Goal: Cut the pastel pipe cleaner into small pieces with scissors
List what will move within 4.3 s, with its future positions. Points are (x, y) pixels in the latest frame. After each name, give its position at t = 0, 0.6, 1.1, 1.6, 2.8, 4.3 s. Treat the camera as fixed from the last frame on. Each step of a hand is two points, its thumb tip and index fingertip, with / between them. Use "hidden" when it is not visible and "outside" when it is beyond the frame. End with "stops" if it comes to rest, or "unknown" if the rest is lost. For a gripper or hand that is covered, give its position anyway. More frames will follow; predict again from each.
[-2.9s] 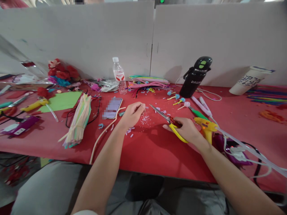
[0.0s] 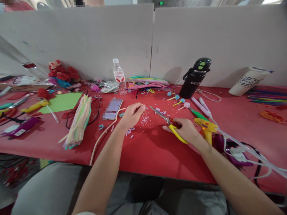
yellow and red handled scissors: (170, 124) (169, 124) (171, 123) (170, 124) (174, 118) (169, 123)
small lilac pipe cleaner piece: (147, 108) (147, 108) (129, 117) hidden hidden hidden
small lilac pipe cleaner piece: hidden hidden hidden hidden (157, 112) (149, 106)
left hand: (146, 106)/(144, 113) (146, 107)/(145, 113) (129, 117)/(127, 121) (130, 117)/(127, 122) (157, 112)/(154, 112) (149, 108)/(146, 106)
right hand: (165, 128)/(178, 129) (165, 129)/(179, 129) (165, 127)/(179, 128) (165, 128)/(179, 129) (169, 121)/(182, 124) (165, 128)/(179, 128)

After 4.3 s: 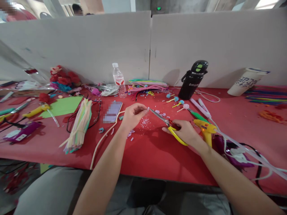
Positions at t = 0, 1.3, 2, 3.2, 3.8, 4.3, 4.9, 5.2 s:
left hand: (149, 111)/(146, 109) (150, 109)/(150, 111) (149, 109)/(150, 113) (144, 107)/(144, 115) stops
right hand: (165, 130)/(179, 130) (163, 131)/(176, 135) (163, 132)/(176, 136) (165, 130)/(178, 131) stops

